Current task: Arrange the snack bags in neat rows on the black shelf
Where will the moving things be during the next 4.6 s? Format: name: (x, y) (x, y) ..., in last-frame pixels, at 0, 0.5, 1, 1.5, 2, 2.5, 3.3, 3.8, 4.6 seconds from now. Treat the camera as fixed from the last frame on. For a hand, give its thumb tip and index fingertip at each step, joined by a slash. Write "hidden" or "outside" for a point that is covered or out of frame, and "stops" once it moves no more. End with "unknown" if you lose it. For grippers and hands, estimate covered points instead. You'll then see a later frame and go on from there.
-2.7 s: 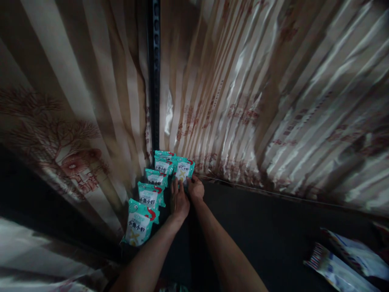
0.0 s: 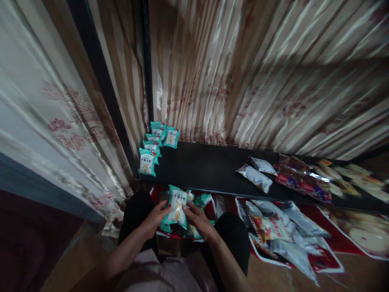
teal and white snack bag: (176, 207) (180, 168) (175, 143) (172, 135) stops
teal and white snack bag: hidden hidden hidden hidden hidden hidden (188, 204) (189, 208) (176, 162)
left hand: (173, 206)/(171, 201) (172, 178)/(172, 172) (172, 159)/(172, 151) (172, 150)/(171, 144) (172, 151)/(170, 144) (178, 163)/(179, 158) (185, 211)/(181, 204) (184, 219)/(179, 201) (172, 172)/(169, 162)
right hand: (184, 206)/(180, 204) (183, 176)/(184, 170) (177, 151)/(179, 147) (174, 143)/(175, 140) (175, 143)/(178, 139) (186, 158)/(186, 155) (191, 207)/(192, 204) (193, 214)/(195, 203) (179, 168)/(181, 162)

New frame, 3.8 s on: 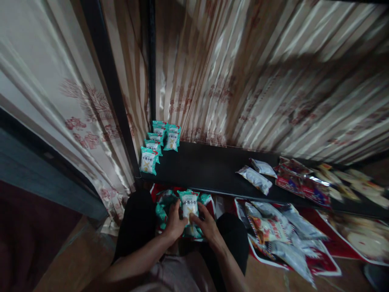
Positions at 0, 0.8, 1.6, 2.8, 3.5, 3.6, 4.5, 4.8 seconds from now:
teal and white snack bag: (189, 207) (177, 161) (173, 142) stops
teal and white snack bag: hidden hidden hidden hidden hidden hidden (190, 221) (187, 212)
left hand: (184, 218)/(179, 200) (173, 171)/(170, 161) (172, 156)/(171, 148) (171, 154)/(169, 147) (184, 188)/(190, 184) (188, 201)/(194, 198) (182, 222)/(189, 219) (180, 217)/(186, 211)
right hand: (192, 213)/(195, 203) (180, 167)/(182, 161) (174, 150)/(176, 145) (171, 149)/(173, 145) (197, 177)/(196, 174) (204, 188)/(201, 185) (198, 224)/(191, 218) (195, 207)/(188, 209)

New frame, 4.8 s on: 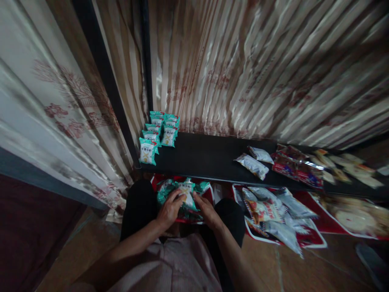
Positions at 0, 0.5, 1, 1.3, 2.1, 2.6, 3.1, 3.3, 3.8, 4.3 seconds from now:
teal and white snack bag: (187, 197) (185, 179) (177, 154) (171, 144) (169, 141) stops
left hand: (180, 202)/(186, 197) (179, 196)/(180, 184) (170, 170)/(172, 160) (168, 159)/(168, 149) (167, 155)/(168, 145) (167, 156)/(168, 146) (168, 176)/(174, 168) (169, 192)/(175, 186) (175, 202)/(178, 196) (175, 206)/(179, 198)
right hand: (194, 193)/(188, 195) (187, 184)/(188, 177) (177, 159)/(179, 154) (172, 149)/(173, 144) (171, 146)/(174, 141) unknown

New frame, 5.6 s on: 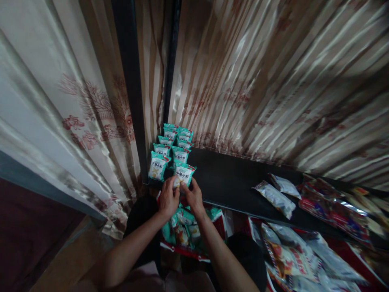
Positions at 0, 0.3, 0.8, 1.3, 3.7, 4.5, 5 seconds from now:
teal and white snack bag: (183, 176) (181, 170) (177, 167) (178, 168) stops
left hand: (176, 189)/(176, 177) (173, 184)/(175, 171) (168, 191)/(172, 178) (167, 190)/(172, 177) (170, 188)/(177, 177) (167, 224)/(173, 215) (168, 221)/(176, 211)
right hand: (183, 182)/(185, 176) (181, 175)/(184, 169) (177, 172)/(180, 166) (180, 173)/(186, 167) (197, 149)/(188, 147) unknown

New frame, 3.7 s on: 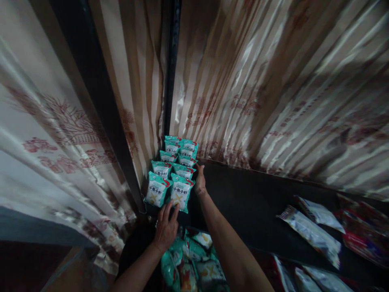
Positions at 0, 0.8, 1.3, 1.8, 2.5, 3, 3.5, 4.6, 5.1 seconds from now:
teal and white snack bag: hidden (175, 261) (178, 268) (197, 280) (218, 249) (219, 190) (215, 169) (201, 156) (203, 158)
left hand: (171, 218)/(179, 205) (168, 268)/(176, 254) (169, 266)/(179, 251) (188, 259)/(194, 259) (206, 225)/(211, 223) (213, 207)/(215, 194) (215, 179)/(213, 174) (205, 166)/(202, 160) (206, 167)/(201, 162)

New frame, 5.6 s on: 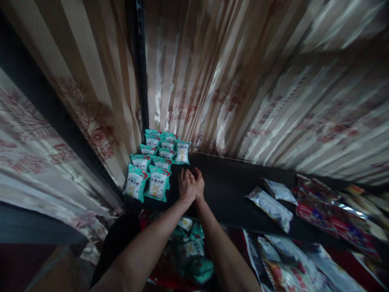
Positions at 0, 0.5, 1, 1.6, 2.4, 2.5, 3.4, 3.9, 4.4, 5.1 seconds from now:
teal and white snack bag: hidden hidden (199, 279) (195, 254) (195, 190) (194, 187) (183, 158) (181, 158) (180, 161) (180, 161)
left hand: (190, 176)/(189, 170) (198, 234)/(203, 228) (195, 278)/(204, 274) (185, 236)/(192, 230) (186, 198)/(187, 185) (187, 199)/(187, 185) (182, 180)/(182, 168) (182, 180)/(182, 167) (186, 195)/(191, 186) (185, 263)/(189, 252)
right hand: (190, 175)/(194, 169) (201, 229)/(199, 219) (204, 270)/(197, 263) (201, 244)/(209, 220) (196, 198)/(196, 191) (195, 194)/(196, 188) (184, 164)/(186, 158) (183, 164)/(186, 158) (197, 183)/(198, 178) (199, 249)/(199, 244)

